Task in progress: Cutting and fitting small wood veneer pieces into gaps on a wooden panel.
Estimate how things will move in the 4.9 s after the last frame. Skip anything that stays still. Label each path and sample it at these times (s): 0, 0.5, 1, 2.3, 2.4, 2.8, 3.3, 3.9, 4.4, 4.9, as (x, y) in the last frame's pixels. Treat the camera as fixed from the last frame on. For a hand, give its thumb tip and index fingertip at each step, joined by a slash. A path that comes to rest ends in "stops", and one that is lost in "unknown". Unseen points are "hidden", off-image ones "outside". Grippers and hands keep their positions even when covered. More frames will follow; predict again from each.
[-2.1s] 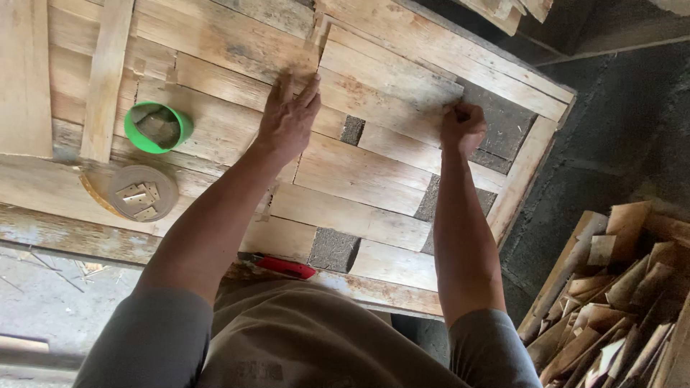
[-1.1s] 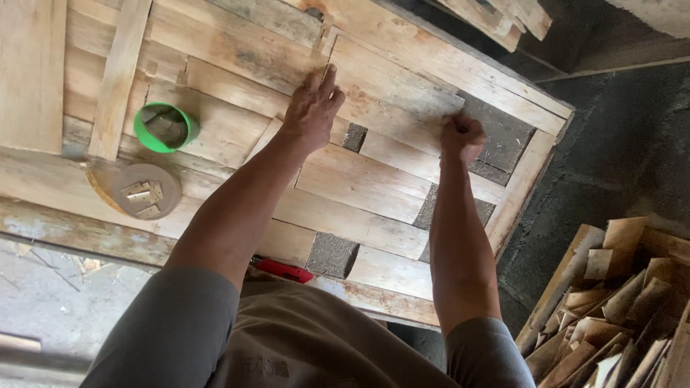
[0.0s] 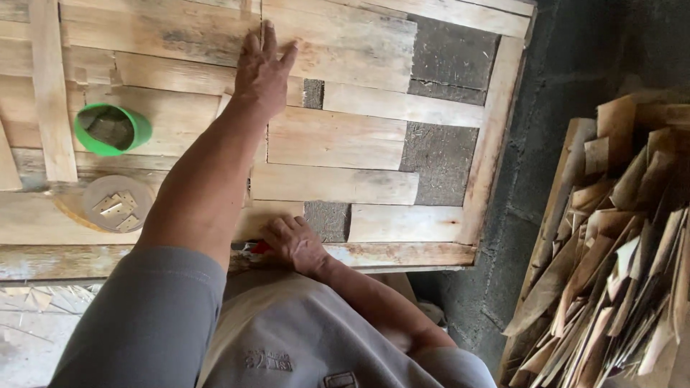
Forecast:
red utility knife: (259, 247) (255, 257) (346, 166) (282, 24) (281, 22) (281, 22) (281, 22) (280, 7) outside (377, 73)
wide stained veneer piece: (340, 52) (339, 51) (330, 50) (360, 50) (360, 50) (361, 49) (362, 49) (308, 47) (331, 33) (361, 131)
left hand: (267, 82)/(295, 41) (269, 81)/(294, 33) (274, 79)/(288, 37) (271, 78)/(291, 44) (268, 74)/(290, 43) (269, 72)/(290, 40) (276, 71)/(290, 43) (268, 47)/(236, 10) outside (336, 58)/(343, 48)
right hand: (265, 253)/(263, 230) (255, 259)/(258, 247) (350, 175)/(343, 170) (302, 27)/(294, 17) (302, 27)/(293, 18) (304, 25)/(292, 14) (306, 32)/(291, 9) (301, 11)/(292, 2) outside (395, 82)/(383, 64)

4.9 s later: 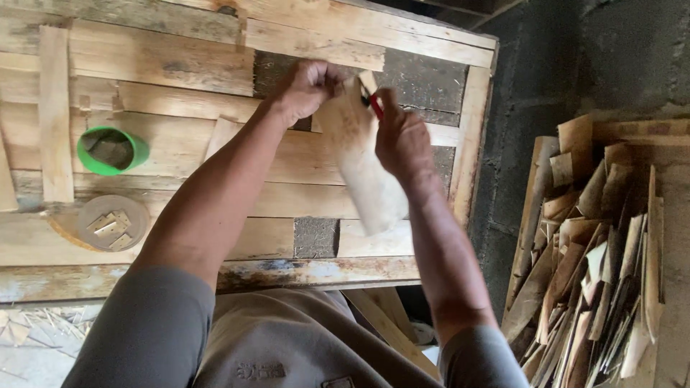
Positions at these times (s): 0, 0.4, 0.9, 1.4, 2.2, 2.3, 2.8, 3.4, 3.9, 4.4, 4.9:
red utility knife: (374, 105) (367, 119) (364, 113) (359, 118) (355, 118) (355, 118) (357, 125) (358, 135) (358, 144) (356, 148) (360, 160)
wide stained veneer piece: (361, 156) (347, 161) (349, 149) stops
left hand: (337, 94)/(343, 85) (337, 96)/(342, 92) (352, 171)/(352, 148) (353, 203)/(350, 154) (352, 205)/(351, 150) (352, 207)/(351, 151) stops
right hand: (390, 112)/(379, 97) (371, 129)/(366, 108) (369, 124)/(367, 105) (365, 131)/(362, 106) (360, 138)/(361, 114) (362, 136)/(362, 115) (360, 143)/(364, 123) (360, 154)/(365, 135) (364, 158)/(361, 142) (361, 165)/(360, 151) (370, 179)/(362, 161)

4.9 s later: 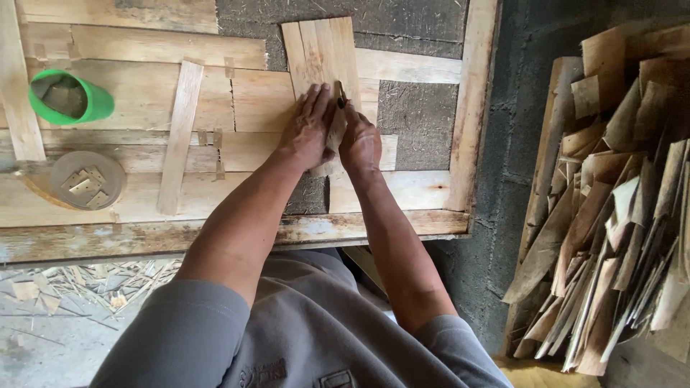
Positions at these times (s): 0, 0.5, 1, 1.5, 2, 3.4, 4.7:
red utility knife: (342, 101) (345, 114) (347, 130) (349, 142) (351, 155) (354, 179) (346, 150)
left hand: (333, 154)/(334, 95) (324, 149)/(333, 95) (313, 143)/(333, 96) (311, 145)/(345, 104) (329, 155)/(344, 102) (332, 159)/(343, 103) (314, 147)/(339, 99)
right hand: (354, 122)/(345, 103) (355, 138)/(346, 120) (360, 153)/(350, 131) (360, 157)/(354, 148) (362, 179)/(354, 156) (372, 207)/(362, 180) (356, 164)/(349, 149)

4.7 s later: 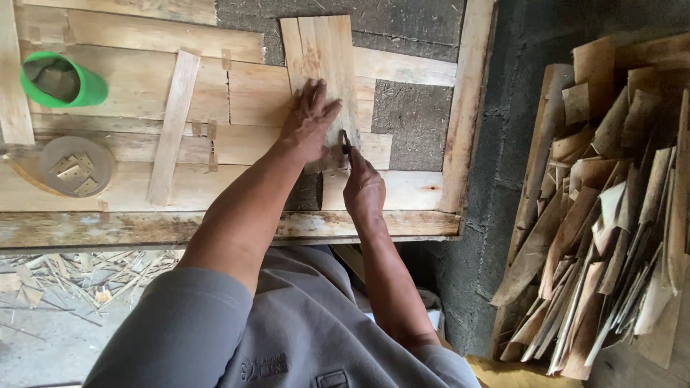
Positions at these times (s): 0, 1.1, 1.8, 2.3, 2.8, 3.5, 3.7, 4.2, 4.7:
red utility knife: (346, 148) (362, 147) (340, 46) (338, 46) (338, 58) (342, 92) (346, 113) (354, 169) (423, 149)
left hand: (314, 145)/(340, 97) (321, 146)/(342, 100) (334, 149)/(332, 88) (334, 147)/(332, 85) (334, 146)/(332, 86) (332, 147)/(332, 86) (331, 144)/(334, 86) (331, 150)/(337, 87) (333, 152)/(343, 91)
right hand: (355, 162)/(348, 147) (367, 151)/(362, 142) (342, 56)/(339, 37) (343, 61)/(340, 37) (342, 71)/(342, 61) (354, 101)/(347, 91) (357, 123)/(350, 112) (368, 185)/(360, 169) (430, 156)/(437, 153)

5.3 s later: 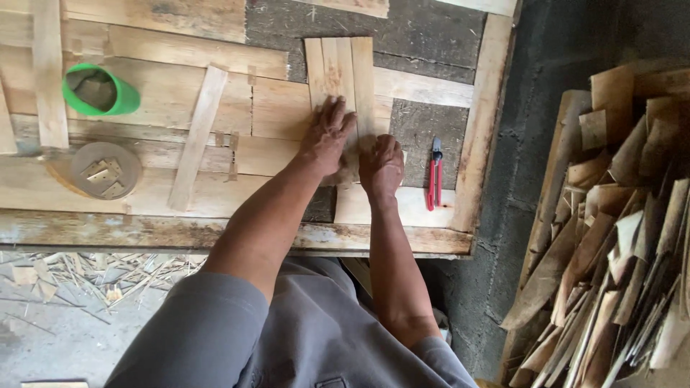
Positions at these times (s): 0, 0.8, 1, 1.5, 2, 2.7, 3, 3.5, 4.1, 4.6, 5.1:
wide stained veneer piece: (334, 99) (329, 102) (326, 103) (328, 114) (328, 114) (328, 116) (331, 106) (281, 106) (259, 105) (257, 104) (273, 115)
narrow veneer strip with a gray end: (365, 108) (404, 126) (389, 120) (259, 141) (198, 157) stops
left hand: (337, 164)/(354, 111) (340, 154)/(340, 107) (336, 130)/(344, 107) (240, 157)/(231, 141) (181, 178)/(151, 168) (309, 167)/(301, 159) (329, 139)/(308, 123) (299, 134)/(294, 129) (278, 134)/(272, 128) (273, 133)/(268, 127) (281, 139)/(278, 128)
right hand: (363, 149)/(379, 140) (384, 176)/(379, 176) (364, 174)/(359, 171) (298, 184)/(300, 174) (355, 190)/(367, 185) (344, 187)/(359, 189) (362, 186)/(376, 182) (375, 158)/(371, 162) (378, 144)/(354, 126) (381, 137)/(351, 121) (366, 145)/(343, 126)

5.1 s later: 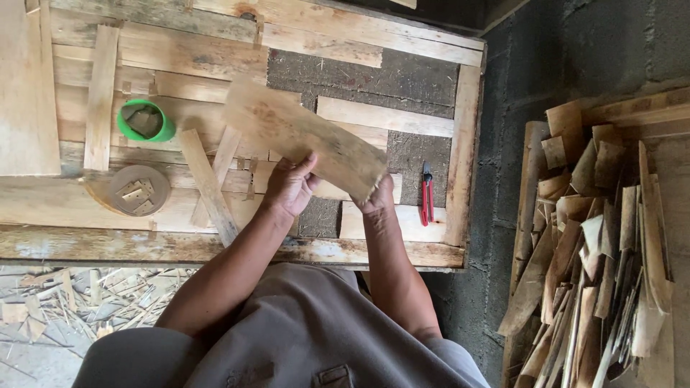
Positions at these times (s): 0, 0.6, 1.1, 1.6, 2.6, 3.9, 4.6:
wide stained veneer piece: (304, 138) (283, 127) (284, 127) (274, 121) (256, 115) (346, 73) (342, 73)
left hand: (313, 154)/(310, 146) (300, 144)/(294, 139) (299, 145)/(295, 142) (293, 137)/(288, 135) (281, 129)/(279, 129) (280, 104)/(275, 66) (271, 86)/(279, 69)
right hand: (379, 161)/(358, 148) (377, 152)/(363, 151) (379, 155)/(368, 151) (375, 152)/(359, 153) (372, 275)/(368, 263) (404, 81)/(408, 76) (397, 80)/(400, 76)

